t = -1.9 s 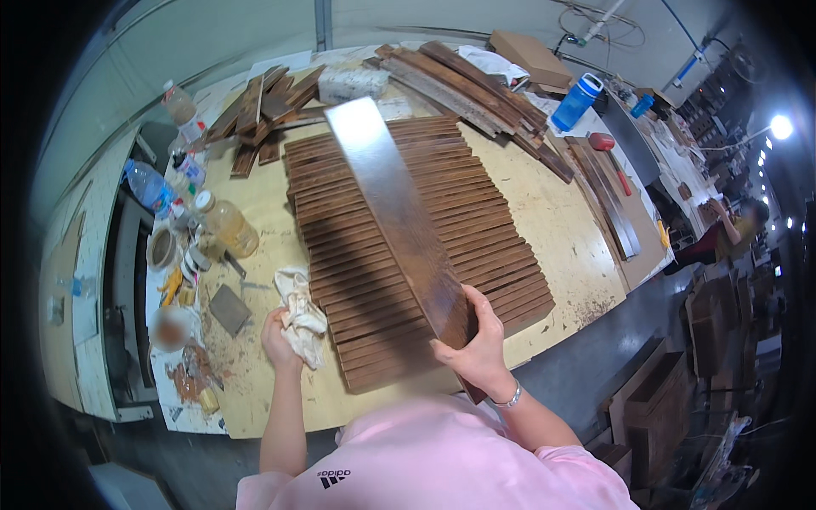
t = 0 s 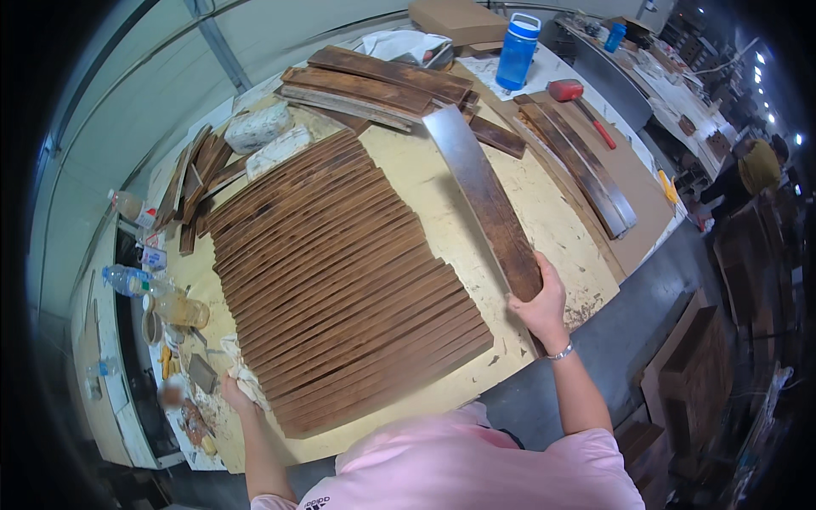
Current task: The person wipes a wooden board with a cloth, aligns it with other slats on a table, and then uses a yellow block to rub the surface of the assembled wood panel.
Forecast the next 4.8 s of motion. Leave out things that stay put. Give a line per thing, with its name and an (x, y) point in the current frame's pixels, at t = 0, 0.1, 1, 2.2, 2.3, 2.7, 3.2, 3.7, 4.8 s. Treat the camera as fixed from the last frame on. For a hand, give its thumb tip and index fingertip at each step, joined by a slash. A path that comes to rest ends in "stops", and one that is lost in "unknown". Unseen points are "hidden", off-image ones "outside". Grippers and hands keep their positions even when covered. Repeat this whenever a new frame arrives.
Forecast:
dark wooden board: (491, 210) (482, 210) (347, 254) (400, 398) (398, 397) (391, 397) (391, 397) (389, 392) (424, 387)
stained white cloth: (242, 370) (243, 372) (239, 382) (239, 382) (239, 382) (239, 382) (244, 366) (274, 435) (339, 430)
left hand: (232, 375)/(234, 368) (234, 374)/(236, 368) (361, 401)/(353, 375) (316, 438)/(283, 418) (314, 438)/(278, 421) (273, 425)/(251, 413) (251, 390)/(239, 378) (271, 436)/(268, 431) (403, 420)/(404, 402)
right hand: (515, 293)/(537, 252) (507, 296)/(529, 252) (350, 369)/(370, 315) (480, 361)/(494, 310) (479, 360)/(493, 309) (466, 345)/(476, 304) (427, 338)/(426, 305) (425, 351)/(424, 323) (433, 394)/(423, 388)

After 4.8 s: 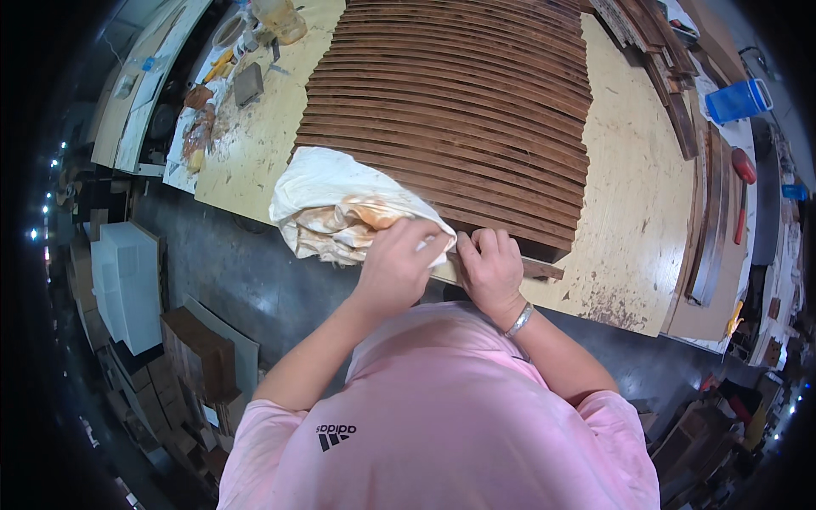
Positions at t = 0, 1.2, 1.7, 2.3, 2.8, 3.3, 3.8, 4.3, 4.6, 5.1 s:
dark wooden board: (455, 245) (424, 235) (414, 231) stops
stained white cloth: (347, 210) (290, 187) (301, 201) (296, 195) (253, 141) (250, 114) stops
row of wooden slats: (453, 102) (453, 102) (453, 102) (453, 102) (453, 102) (467, 77) (463, 75) stops
left hand: (418, 255)/(438, 237) (298, 216)/(308, 208) (279, 186)/(276, 169) (280, 169)/(275, 164) (235, 109)/(222, 102) (368, 0)/outside (381, 9)/outside (389, 6)/outside (401, 3)/outside (408, 1)/outside
right hand: (465, 256)/(464, 242) (460, 251)/(464, 225) (453, 236)/(469, 183) (534, 155)/(557, 125) (565, 112)/(584, 109) (570, 47)/(598, 52) (557, 45)/(592, 38) (553, 40)/(583, 31) (539, 22)/(568, 6) (531, 20)/(561, 5)

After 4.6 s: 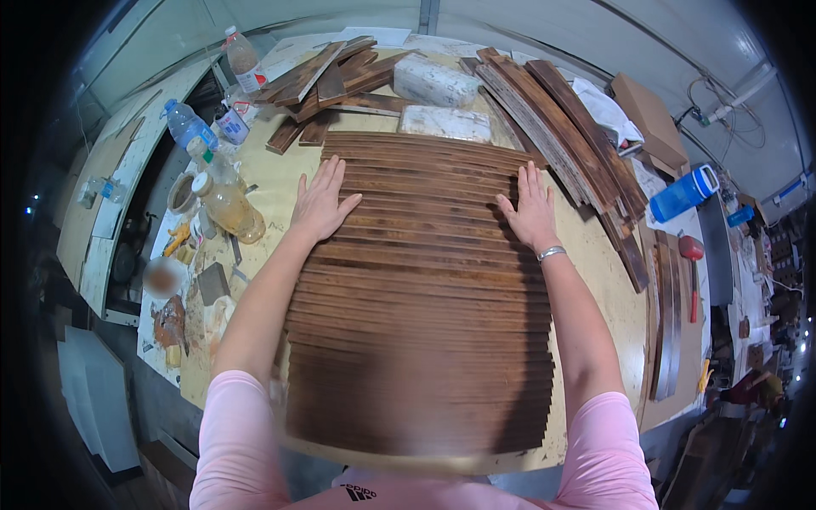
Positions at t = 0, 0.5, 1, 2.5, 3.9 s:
row of wooden slats: (421, 274) (423, 269) (417, 269) (425, 279) (420, 292)
left hand: (356, 197)/(339, 162) (363, 191)/(343, 158) (361, 194)/(343, 160) (397, 212)/(389, 170) (308, 319)/(286, 287)
right hand: (495, 201)/(521, 171) (486, 198)/(513, 168) (469, 169)/(496, 141) (472, 235)/(494, 198) (538, 321)/(542, 298)

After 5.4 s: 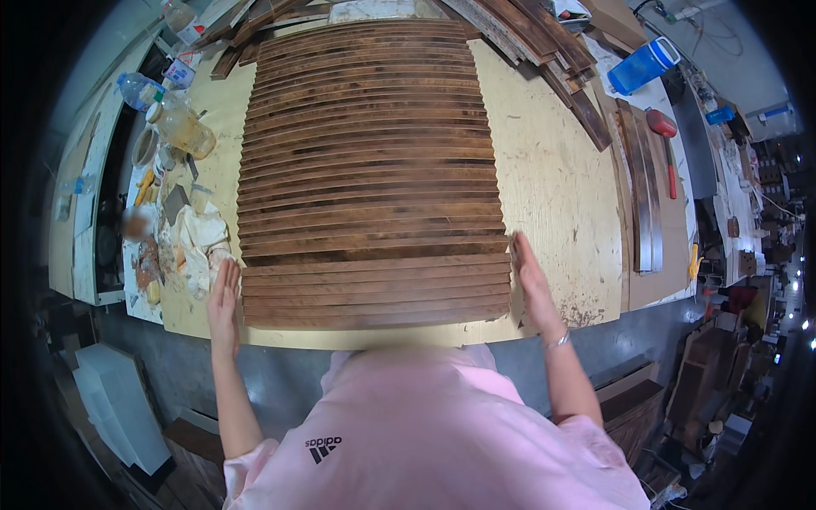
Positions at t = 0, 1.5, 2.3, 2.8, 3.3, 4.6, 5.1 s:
stained white cloth: (201, 247) (201, 247) (218, 242) (203, 252) stops
left hand: (226, 280)/(227, 256) (298, 270)/(268, 239) (208, 246)/(200, 233) (272, 231)/(260, 228) (268, 237)/(263, 234) (153, 287)/(145, 285) (156, 284)/(150, 290)
right hand: (521, 259)/(521, 229) (464, 270)/(495, 228) (438, 245)/(457, 210) (431, 244)/(449, 210) (431, 245)/(448, 211) (446, 238)/(458, 206) (444, 240)/(458, 208)

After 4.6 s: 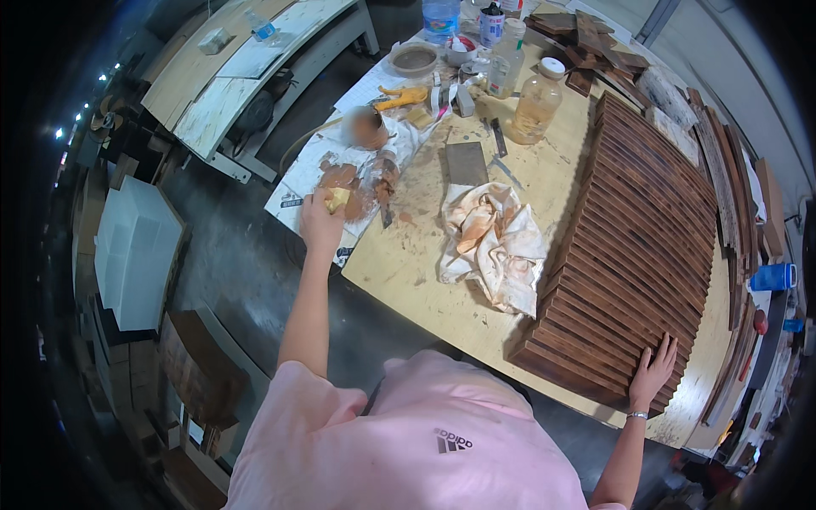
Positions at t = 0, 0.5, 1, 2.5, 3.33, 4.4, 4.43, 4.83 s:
yellow block: (335, 200) (342, 198) hidden (674, 402) (654, 393) (659, 394) (665, 409) (668, 421)
left hand: (334, 207)/(326, 198) (340, 207)/(329, 208) (353, 188)/(368, 184) (651, 399)/(666, 386) (630, 384)/(638, 372) (638, 395)/(646, 382) (647, 408)/(659, 395) (653, 420)/(666, 409)
right hand: (650, 350)/(669, 333) (649, 351)/(669, 335) (642, 350)/(665, 335) (627, 405)/(663, 376) stops

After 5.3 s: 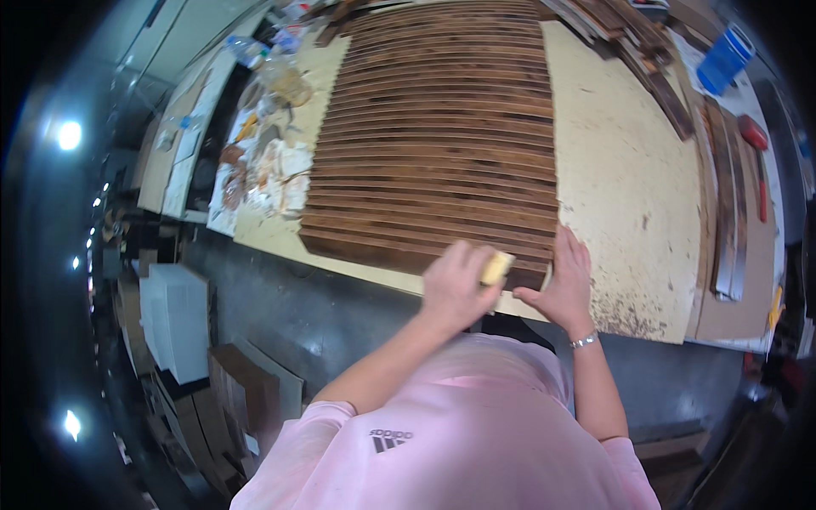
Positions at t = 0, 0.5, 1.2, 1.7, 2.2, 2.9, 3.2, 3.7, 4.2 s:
yellow block: (496, 268) (368, 232) (498, 178) (566, 207) (540, 214) (451, 204) (318, 183) (347, 181) (284, 197)
left hand: (495, 278)/(490, 254) (368, 241)/(356, 217) (499, 197)/(504, 176) (557, 218)/(562, 202) (532, 227)/(539, 206) (425, 215)/(450, 200) (304, 193)/(318, 170) (332, 191)/(351, 169) (275, 210)/(290, 193)
right hand: (518, 293)/(561, 223) (522, 292)/(561, 225) (518, 294)/(557, 228) (510, 292)/(554, 226) (515, 290)/(558, 224) (518, 292)/(561, 226) (520, 283)/(562, 225) (532, 284)/(568, 231) (530, 283)/(575, 234)

